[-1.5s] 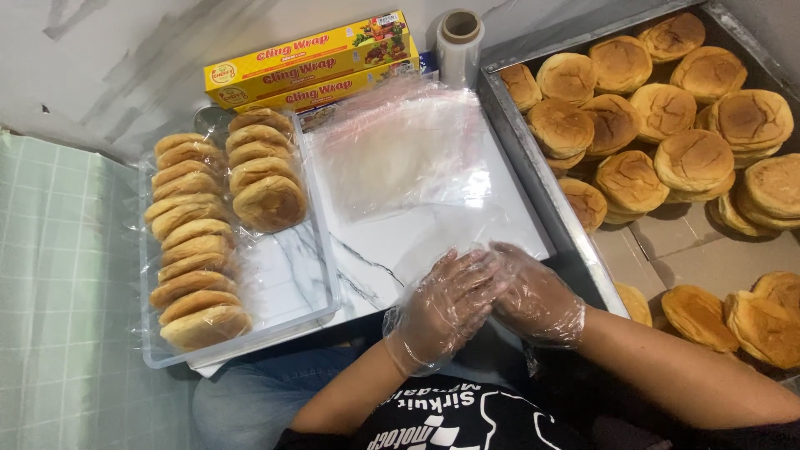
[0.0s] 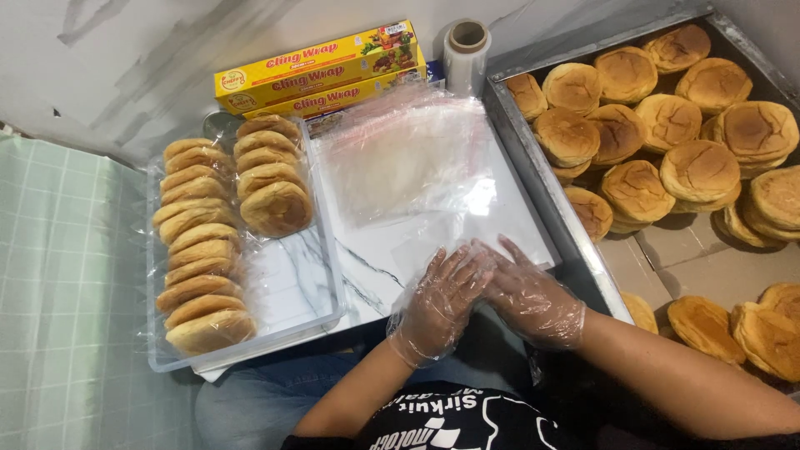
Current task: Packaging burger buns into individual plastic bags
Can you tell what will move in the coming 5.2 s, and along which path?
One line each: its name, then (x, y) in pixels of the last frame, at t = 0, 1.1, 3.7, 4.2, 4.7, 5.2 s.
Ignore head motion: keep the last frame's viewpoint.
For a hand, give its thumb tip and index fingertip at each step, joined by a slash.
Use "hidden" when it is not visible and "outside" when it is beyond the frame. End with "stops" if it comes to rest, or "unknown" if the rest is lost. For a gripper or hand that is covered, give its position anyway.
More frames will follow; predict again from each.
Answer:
clear plastic bag: (455, 254) (452, 254) (444, 247) (445, 247) (447, 251) (439, 255)
left hand: (470, 301)/(492, 273) (396, 253)/(404, 234) (394, 242)/(403, 218) (397, 245)/(405, 220) stops
right hand: (484, 297)/(462, 272) (578, 242)/(570, 234) unknown

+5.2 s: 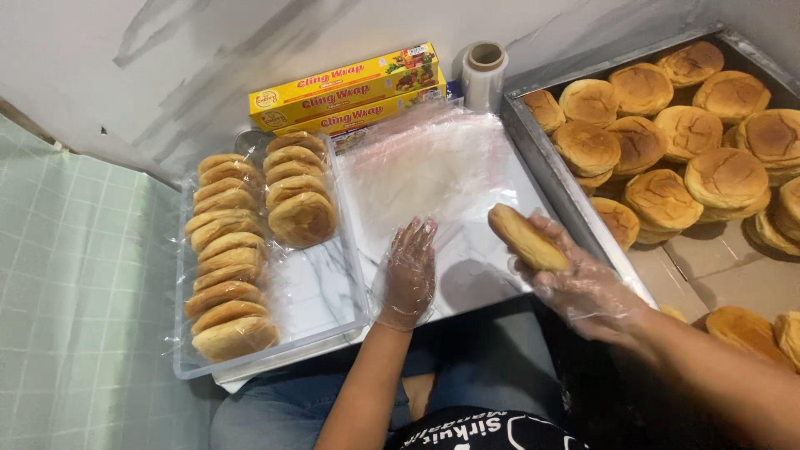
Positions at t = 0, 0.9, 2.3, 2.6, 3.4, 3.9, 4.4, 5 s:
golden burger bun: (528, 239) (465, 258) (447, 227) (456, 222) (445, 235) (436, 247) (438, 250) (443, 260)
clear plastic bag: (465, 262) (459, 260) (452, 243) (455, 237) (449, 244) (443, 249) (444, 253) (452, 257)
left hand: (430, 251)/(436, 226) (418, 250)/(413, 222) (471, 289)/(479, 251) (440, 300)/(422, 264) (472, 280)/(441, 234) (460, 293)/(468, 257) (448, 275)/(378, 258) (431, 265)/(403, 229)
right hand: (542, 281)/(529, 219) (479, 249)/(471, 248) (465, 252)/(476, 225) (483, 232)/(487, 204) (464, 244)/(468, 216) (458, 254)/(456, 230) (468, 252)/(461, 228) (473, 260)/(460, 237)

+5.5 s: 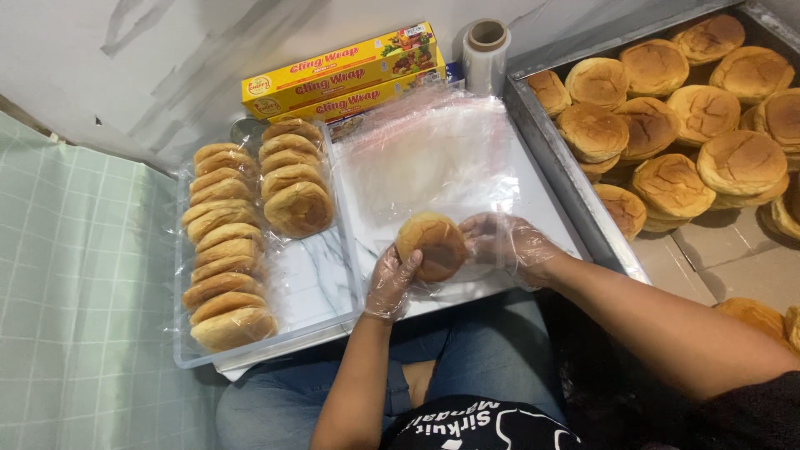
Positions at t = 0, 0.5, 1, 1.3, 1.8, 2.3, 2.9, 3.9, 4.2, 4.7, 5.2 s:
golden burger bun: (431, 246) (410, 244) (414, 246) (457, 245) (461, 254) (461, 259) (465, 255) (465, 255) (456, 254) (446, 258) (432, 252)
clear plastic bag: (444, 246) (425, 244) (431, 243) (454, 245) (458, 251) (459, 254) (461, 253) (461, 253) (456, 254) (446, 258) (435, 254)
left hand: (426, 251)/(423, 226) (407, 247)/(401, 230) (398, 243)/(402, 226) (412, 255)/(409, 231) (390, 247)/(410, 236) (405, 242)/(420, 241) (429, 251)/(422, 242) (413, 255)/(408, 255) (399, 253)/(401, 250) (383, 256)/(385, 252) (370, 257)/(375, 254)
right hand: (471, 247)/(461, 229) (511, 187)/(486, 185) (469, 229)/(464, 223) (493, 198)/(496, 198) (487, 213)/(485, 203) (485, 212)/(483, 193) (498, 201)/(506, 185) (500, 202)/(506, 185) (498, 203)/(504, 186) (477, 219)/(476, 219) (471, 240)/(468, 232)

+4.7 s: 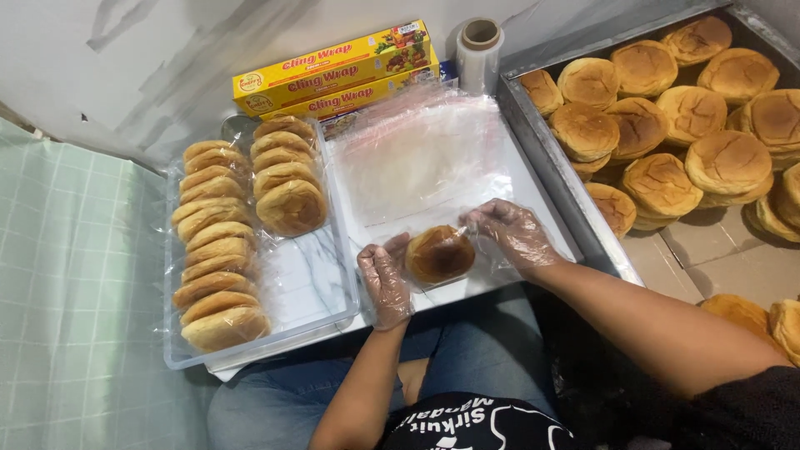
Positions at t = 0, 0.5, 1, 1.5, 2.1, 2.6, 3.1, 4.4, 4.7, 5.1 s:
golden burger bun: (440, 254) (426, 249) (443, 254) (451, 263) (454, 264) (456, 265) (463, 258) (443, 290) (440, 276) (439, 259)
clear plastic bag: (440, 254) (429, 250) (442, 254) (448, 261) (451, 261) (452, 261) (459, 256) (443, 286) (440, 275) (439, 256)
left hand: (377, 252)/(379, 248) (364, 254)/(369, 250) (382, 246)/(386, 241) (393, 243)/(414, 242) (395, 250)/(409, 259) (397, 249)/(385, 257) (427, 264)/(415, 241) (413, 251)/(410, 251) (391, 236)/(381, 226) (457, 273)/(444, 245)
right hand: (470, 216)/(469, 215) (464, 236)/(462, 228) (462, 218)/(462, 218) (461, 218)/(463, 222) (465, 207)/(480, 224) (480, 210)/(493, 205) (493, 199)/(503, 191) (448, 270)/(443, 221) (447, 277)/(437, 239) (453, 258)/(450, 203)

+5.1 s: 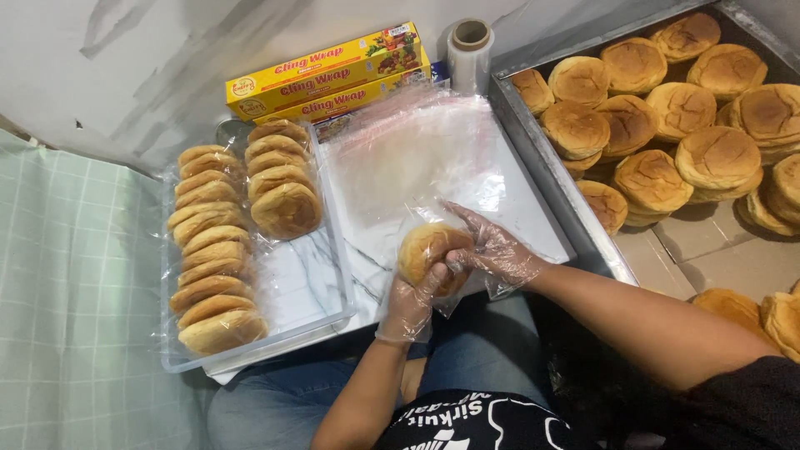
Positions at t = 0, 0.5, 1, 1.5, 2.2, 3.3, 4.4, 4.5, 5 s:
golden burger bun: (434, 257) (319, 268) (281, 242) (296, 223) (285, 225) stops
clear plastic bag: (434, 255) (318, 268) (281, 242) (296, 225) (284, 226) stops
clear plastic bag: hidden hidden hidden hidden hidden (420, 162) (425, 169) (435, 186) (446, 203)
left hand: (451, 271)/(439, 243) (361, 274)/(324, 241) (304, 258)/(272, 247) (258, 179)/(258, 167) (316, 258)/(306, 258) (394, 215)/(388, 189) (388, 189)/(384, 186) (399, 204)/(397, 204) (395, 196)/(395, 160)
right hand: (447, 256)/(443, 201) (450, 256)/(430, 213) (446, 248)/(431, 226) (446, 249)/(431, 229) (444, 255)/(432, 238) (446, 268)/(433, 258) (472, 211)/(448, 217) (503, 174)/(456, 199) (484, 213)/(491, 162)

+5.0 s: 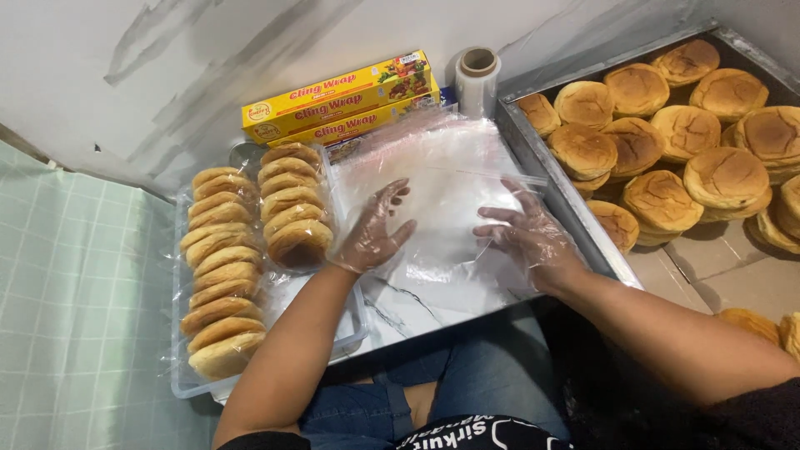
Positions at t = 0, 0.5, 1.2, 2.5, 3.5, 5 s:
clear plastic bag: (460, 225) (463, 246) (450, 271) (454, 269) (461, 261) (461, 250)
left hand: (409, 218)/(409, 183) (420, 231)/(431, 233) (447, 260)/(460, 280) (457, 276)/(477, 254) (461, 299)/(480, 268) (429, 218)/(436, 191)
right hand: (499, 235)/(504, 184) (486, 239)/(511, 187) (458, 280)/(450, 255) (450, 298)/(456, 251) (443, 289)/(441, 232) unknown

